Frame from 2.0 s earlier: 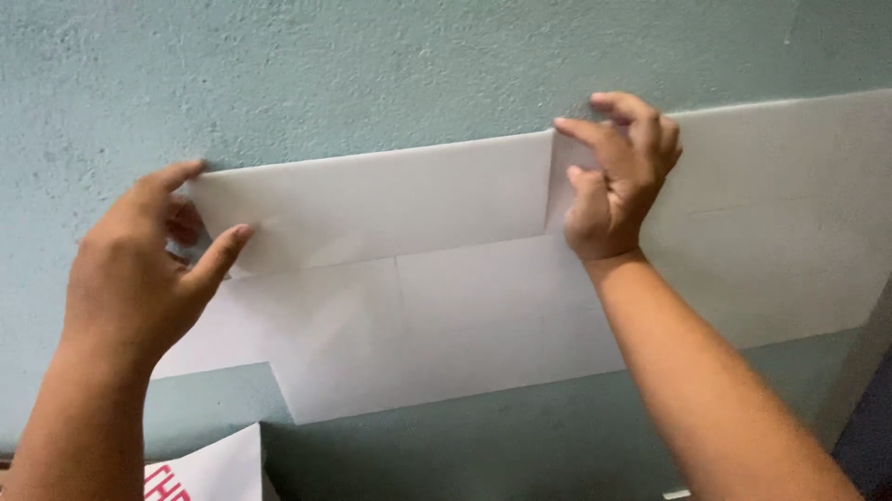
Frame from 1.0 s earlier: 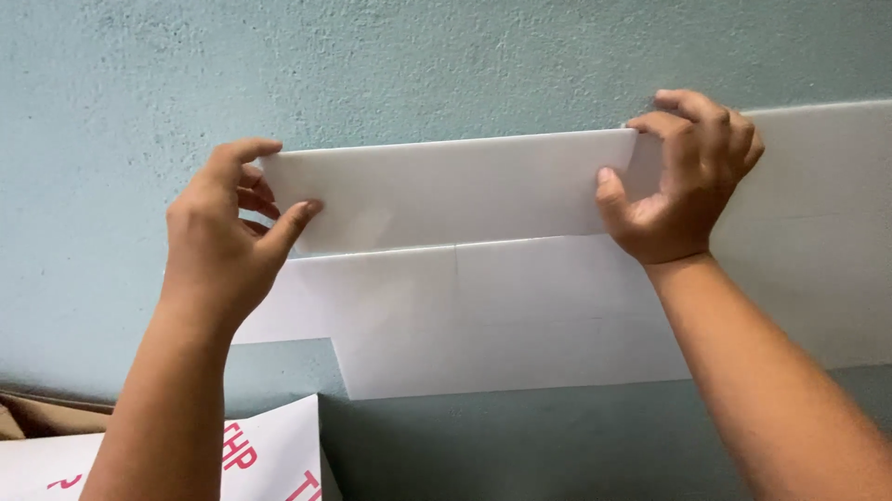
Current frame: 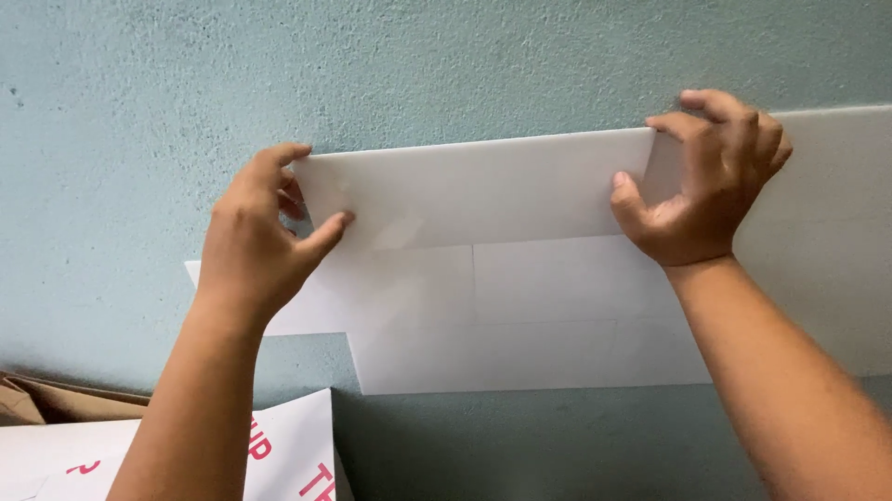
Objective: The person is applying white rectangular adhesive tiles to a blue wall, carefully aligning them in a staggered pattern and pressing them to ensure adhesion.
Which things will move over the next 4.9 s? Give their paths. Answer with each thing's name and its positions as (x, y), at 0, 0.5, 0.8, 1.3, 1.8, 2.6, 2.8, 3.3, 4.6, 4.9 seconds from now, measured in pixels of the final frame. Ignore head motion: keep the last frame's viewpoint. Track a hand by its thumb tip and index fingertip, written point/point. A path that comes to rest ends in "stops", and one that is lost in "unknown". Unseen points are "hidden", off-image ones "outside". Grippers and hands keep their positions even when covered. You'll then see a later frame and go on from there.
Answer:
left hand: (342, 222)/(305, 153) (350, 231)/(305, 151) (348, 233)/(307, 152) (350, 235)/(309, 151) (343, 237)/(302, 148) (351, 231)/(298, 149) (354, 231)/(298, 149) (353, 231)/(300, 149) (362, 230)/(309, 151) (362, 228)/(310, 150)
right hand: (624, 171)/(656, 130) (628, 175)/(657, 130) (630, 173)/(657, 128) (620, 199)/(667, 117) (630, 207)/(641, 170) (633, 206)/(637, 174) (633, 203)/(641, 156) (622, 199)/(641, 128) (613, 205)/(650, 125) (597, 279)/(635, 212)

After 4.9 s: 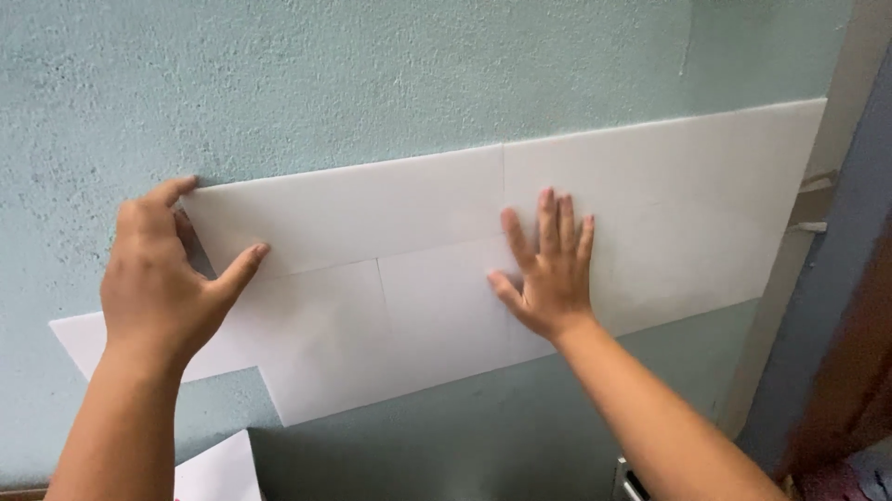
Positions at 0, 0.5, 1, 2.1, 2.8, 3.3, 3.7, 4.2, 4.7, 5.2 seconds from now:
left hand: (258, 257)/(189, 185) (256, 260)/(189, 188) (250, 265)/(185, 180) (201, 260)/(195, 180) (189, 270)/(197, 184) (182, 268)/(195, 185) (191, 269)/(197, 185) (215, 270)/(193, 185) (221, 270)/(195, 189) (234, 281)/(192, 193)
right hand: (489, 274)/(508, 213) (531, 198)/(509, 125) (494, 223)/(500, 153) (493, 280)/(496, 219) (393, 316)/(379, 254) (301, 340)/(268, 280) (258, 351)/(221, 286) (277, 355)/(243, 295) (445, 180)/(469, 111) (442, 187)/(453, 148)

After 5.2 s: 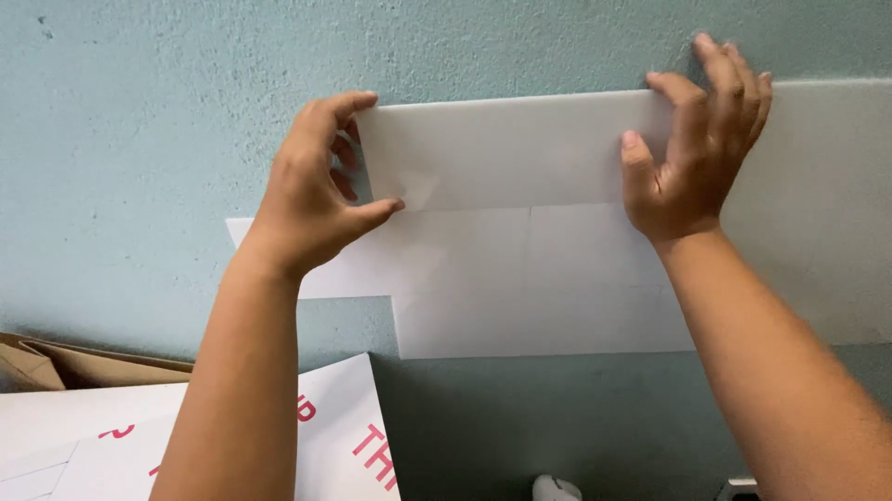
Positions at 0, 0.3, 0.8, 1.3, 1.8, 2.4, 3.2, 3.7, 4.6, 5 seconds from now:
white rectangular adhesive tile: (530, 153) (531, 153) (533, 156) (534, 156) (535, 159) (544, 160) (545, 172) (549, 171) (546, 162) (536, 157)
left hand: (392, 206)/(374, 105) (389, 210)/(371, 101) (385, 202)/(369, 108) (367, 176)/(370, 109) (365, 172)/(367, 112) (373, 172)/(354, 122) (371, 178)/(359, 171) (375, 181)/(352, 184) (391, 197)/(362, 160) (388, 208)/(353, 158)
right hand: (633, 132)/(653, 86) (642, 132)/(655, 87) (648, 139)/(664, 92) (654, 146)/(672, 98) (658, 148)/(672, 100) (729, 154)/(748, 110) (732, 175)/(735, 155) (715, 172)/(733, 161) (690, 169)/(733, 153) (671, 174)/(741, 115)

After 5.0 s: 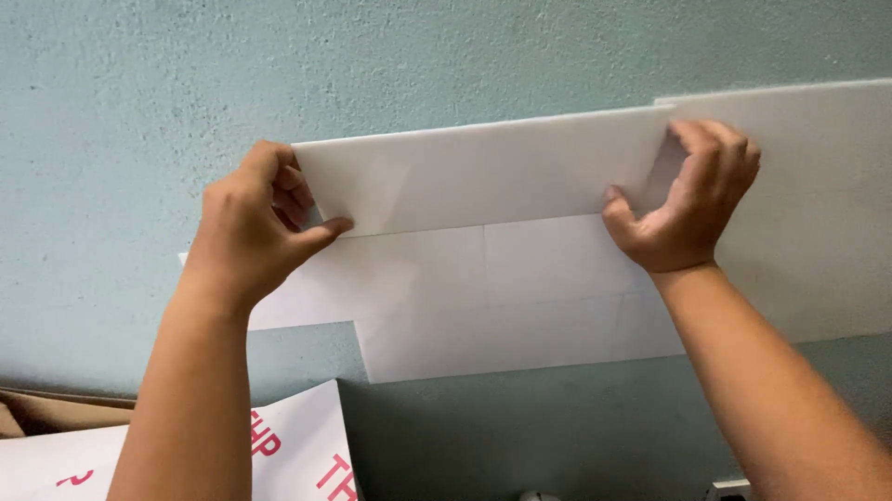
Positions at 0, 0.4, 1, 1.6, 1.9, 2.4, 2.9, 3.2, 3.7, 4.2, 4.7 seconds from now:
left hand: (341, 234)/(299, 187) (349, 196)/(305, 180) (326, 171)/(307, 177) (322, 169)/(289, 142) (332, 162)/(296, 165) (338, 175)/(289, 152) (339, 177)/(291, 157) (345, 178)/(295, 159) stops
right hand: (617, 187)/(675, 127) (615, 190)/(678, 104) (667, 132)/(647, 115) (654, 148)/(681, 97) (656, 154)/(671, 100) (664, 174)/(661, 103) (664, 187)/(665, 101) (669, 175)/(661, 103) (664, 155)/(664, 99) (654, 147)/(662, 100) (643, 150)/(662, 98)

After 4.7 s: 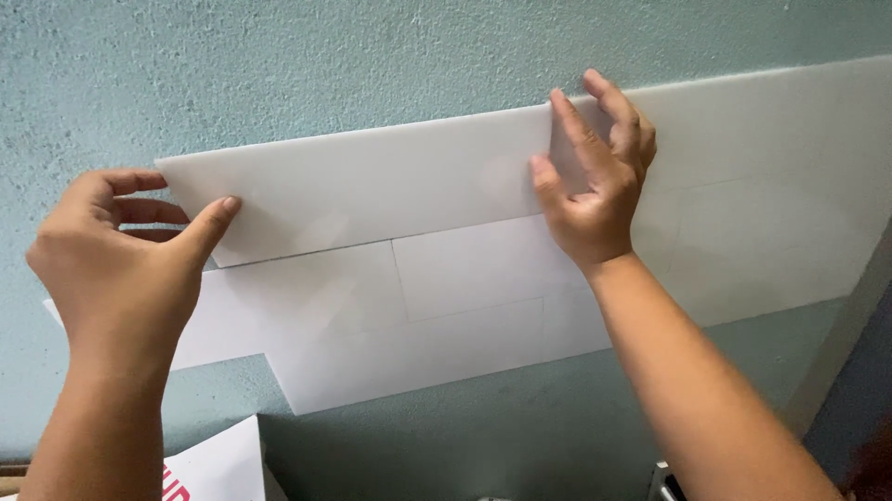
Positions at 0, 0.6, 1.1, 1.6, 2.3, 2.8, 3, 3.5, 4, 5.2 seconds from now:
left hand: (233, 205)/(169, 188) (239, 211)/(168, 181) (247, 229)/(169, 154) (254, 239)/(170, 161) (258, 237)/(172, 161) (253, 243)/(156, 154) (254, 240)/(149, 156) (253, 244)/(158, 171) stops
right hand: (541, 154)/(551, 102) (521, 172)/(556, 103) (523, 172)/(559, 100) (522, 172)/(560, 102) (550, 170)/(562, 95) (556, 191)/(544, 159) (559, 185)/(544, 157) (551, 192)/(550, 102) (541, 143)/(545, 129) (540, 152)/(539, 110)

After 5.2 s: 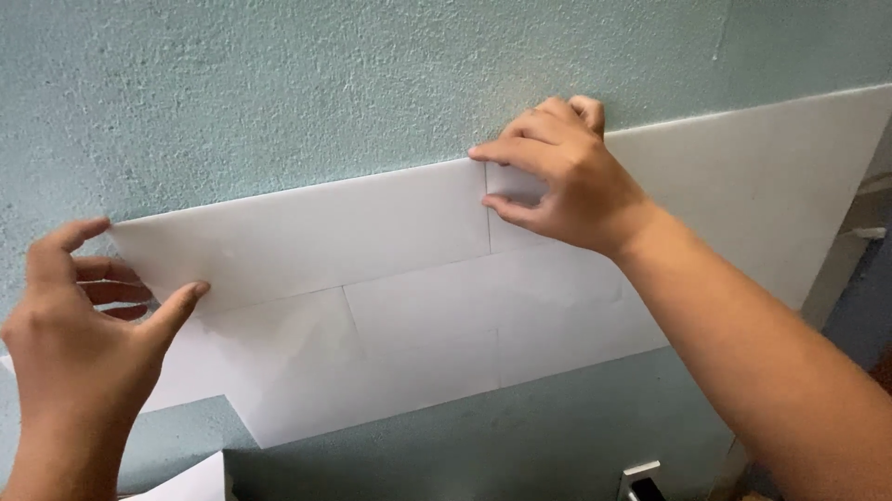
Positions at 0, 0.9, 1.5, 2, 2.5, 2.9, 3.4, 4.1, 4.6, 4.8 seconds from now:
left hand: (200, 295)/(102, 228) (202, 297)/(106, 229) (208, 288)/(111, 226) (213, 283)/(113, 226) (214, 282)/(111, 226) (214, 284)/(113, 220) (165, 292)/(116, 226) (109, 295)/(116, 221) (110, 291)/(116, 221) (176, 297)/(125, 218)
right hand: (485, 196)/(477, 162) (498, 235)/(480, 229) (473, 208)/(485, 156) (484, 218)/(485, 173) (488, 207)/(487, 158) (488, 269)/(480, 224) (428, 317)/(409, 281) (243, 351)/(192, 321) (247, 362)/(199, 328) (258, 356)/(208, 319)

